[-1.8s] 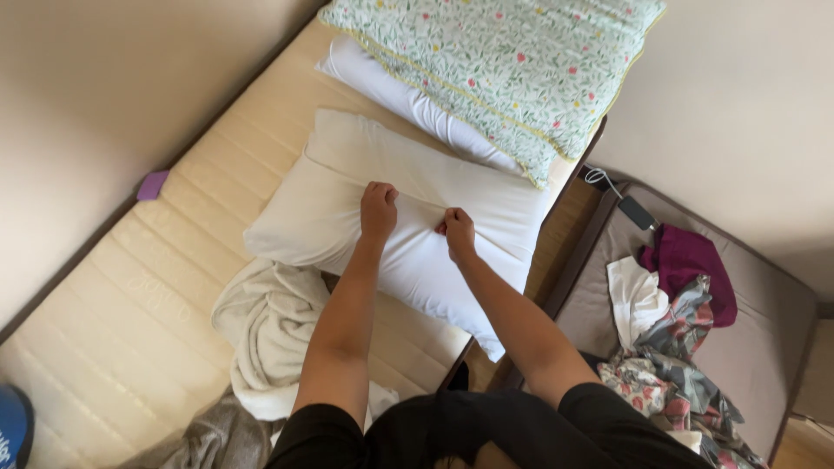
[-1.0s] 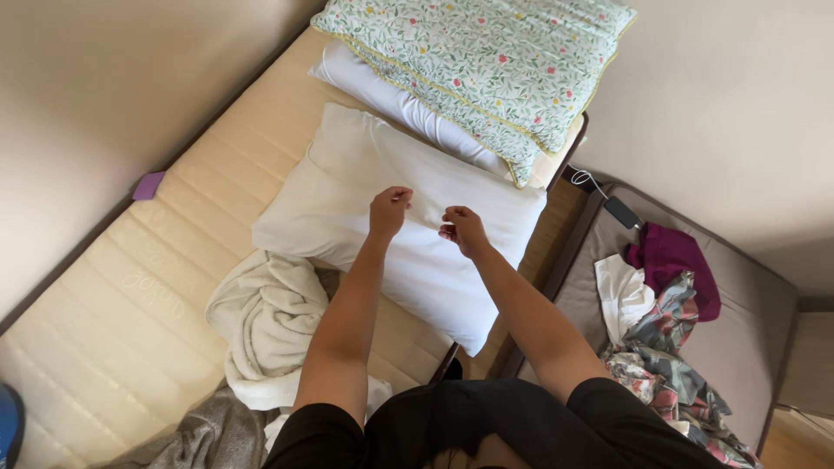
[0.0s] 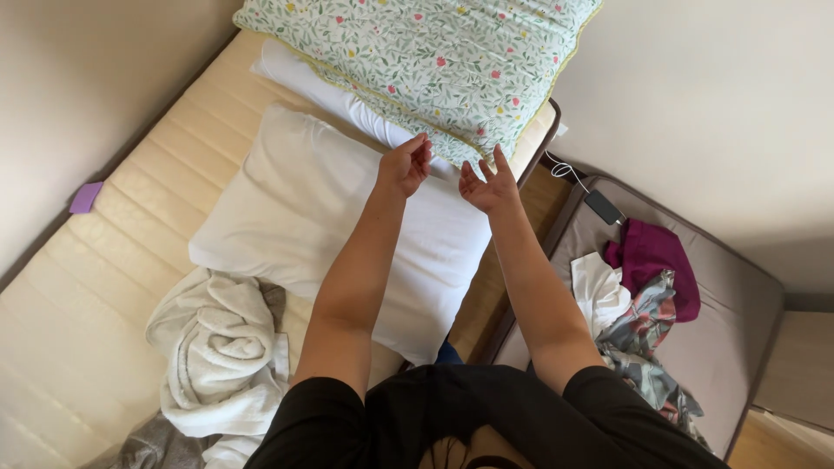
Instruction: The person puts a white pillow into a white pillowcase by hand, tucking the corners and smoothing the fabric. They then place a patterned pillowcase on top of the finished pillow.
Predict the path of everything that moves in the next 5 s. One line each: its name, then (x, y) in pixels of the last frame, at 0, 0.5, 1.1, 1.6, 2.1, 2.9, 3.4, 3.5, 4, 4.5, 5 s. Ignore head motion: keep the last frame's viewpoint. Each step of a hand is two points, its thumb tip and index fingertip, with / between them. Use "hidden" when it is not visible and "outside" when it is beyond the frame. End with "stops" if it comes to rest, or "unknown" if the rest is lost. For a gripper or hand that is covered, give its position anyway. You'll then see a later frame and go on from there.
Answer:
floral patterned pillow: (430, 50) (428, 50) (420, 61) (420, 54) (417, 59) (427, 125) (383, 218) (369, 235) (350, 255) (356, 241) (356, 241)
left hand: (422, 133)/(427, 137) (418, 107)/(422, 119) (397, 101)/(401, 108) (389, 102)/(395, 105) (390, 107)/(399, 103) (403, 168)/(384, 160) (372, 258)/(353, 242) (369, 276)/(350, 256) (371, 300)/(358, 293) (367, 281)/(369, 278) (339, 261)/(339, 253)
right hand: (499, 144)/(482, 161) (495, 147)/(491, 155) (512, 157)/(512, 163) (506, 120)/(499, 123) (513, 130)/(501, 127) (475, 198)/(505, 197) (450, 285)/(488, 284) (450, 298)/(485, 296) (465, 311)/(480, 308) (417, 280)/(425, 257) (387, 253)/(393, 236)

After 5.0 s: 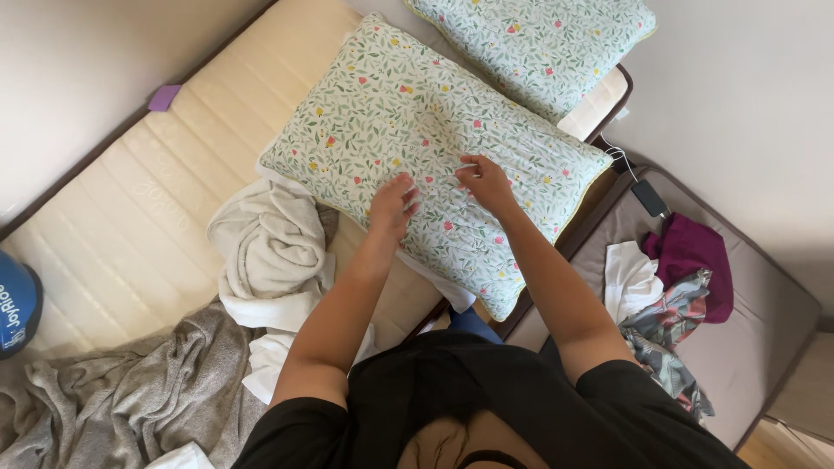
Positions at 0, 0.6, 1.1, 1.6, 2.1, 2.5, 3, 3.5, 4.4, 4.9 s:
floral patterned pillow: (433, 159) (433, 159) (433, 159) (433, 159) (433, 159) (433, 161) (435, 160) (429, 176) (278, 243) (237, 281)
left hand: (407, 180)/(405, 176) (429, 178)/(426, 166) (420, 181)/(417, 173) (411, 191)/(412, 184) (433, 189)/(439, 180) (441, 185)/(438, 185) (443, 178)/(439, 178) (418, 186)/(415, 187) (293, 249)/(289, 251) (238, 283)/(234, 282)
right hand: (457, 174)/(463, 160) (444, 174)/(447, 170) (443, 163)/(451, 165) (443, 179)/(446, 173) (459, 208)/(468, 188) (477, 203)/(480, 201) (456, 199)/(459, 191) (457, 202)/(453, 198) (343, 227)/(340, 228) (287, 246)/(282, 245)

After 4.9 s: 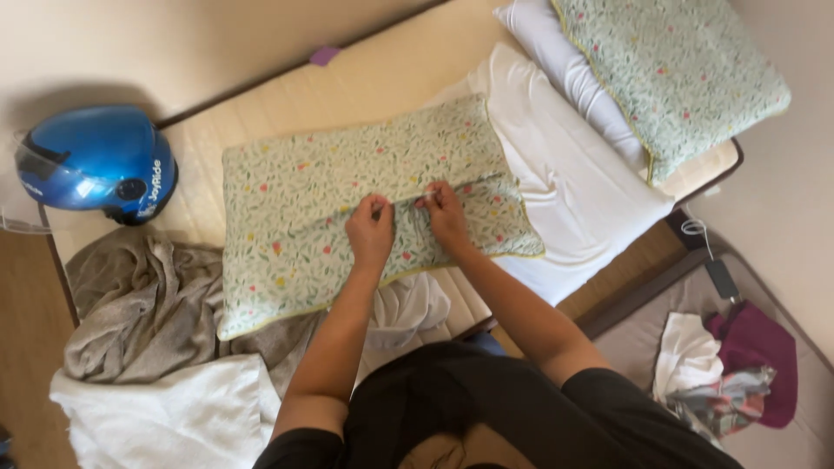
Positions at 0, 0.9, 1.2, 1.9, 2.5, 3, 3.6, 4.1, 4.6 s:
white pillow: (560, 176) (560, 176) (560, 176) (560, 176) (560, 176) (560, 176) (560, 176) (537, 164) (528, 173)
floral patterned pillow: (371, 212) (338, 220) (324, 227) (317, 217) stops
left hand: (388, 206)/(385, 204) (344, 215)/(343, 215) (327, 227)/(326, 226) (344, 209)/(340, 208) (446, 184)/(447, 184) (503, 163)/(502, 163) (521, 159)/(518, 163) (531, 156)/(518, 174) (515, 164)/(510, 168)
right hand: (429, 194)/(426, 191) (382, 196)/(379, 195) (364, 205)/(360, 205) (378, 199)/(379, 195) (492, 191)/(486, 191) (540, 199)/(527, 199) (554, 191)/(536, 196) (539, 198)/(530, 198) (541, 194)/(532, 194)

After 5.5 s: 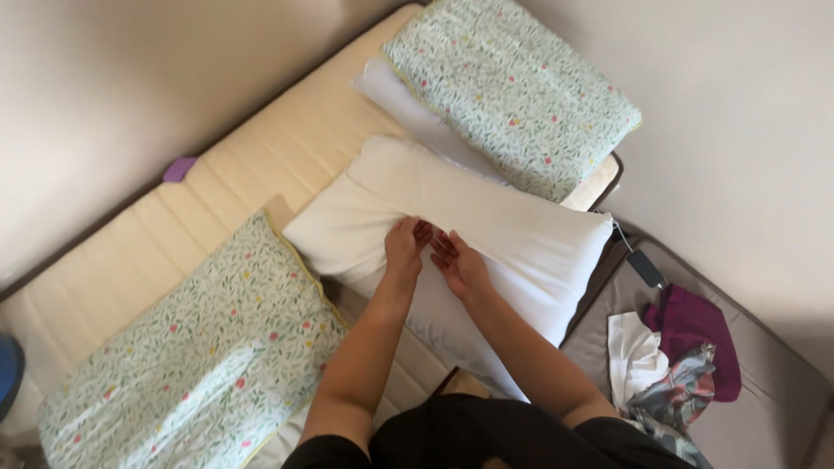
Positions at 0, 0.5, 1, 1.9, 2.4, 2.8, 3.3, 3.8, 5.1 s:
white pillow: (450, 248) (477, 229) (498, 230) (518, 193) (514, 163) (533, 116) (542, 35) (527, 32) (527, 56)
left hand: (419, 217)/(418, 221) (425, 206)/(430, 226) (457, 194)/(463, 206) (506, 165)/(508, 183) (519, 138)/(524, 155) (540, 81)/(539, 102) outside/(553, 27) outside/(523, 12) (476, 81)/(469, 72)
right hand: (453, 231)/(442, 234) (462, 221)/(451, 225) (506, 207)/(493, 213) (544, 184)/(529, 189) (561, 155)/(547, 162) (573, 112)/(556, 117) (577, 47)/(564, 49) (542, 37)/(532, 39) (531, 101)/(530, 91)

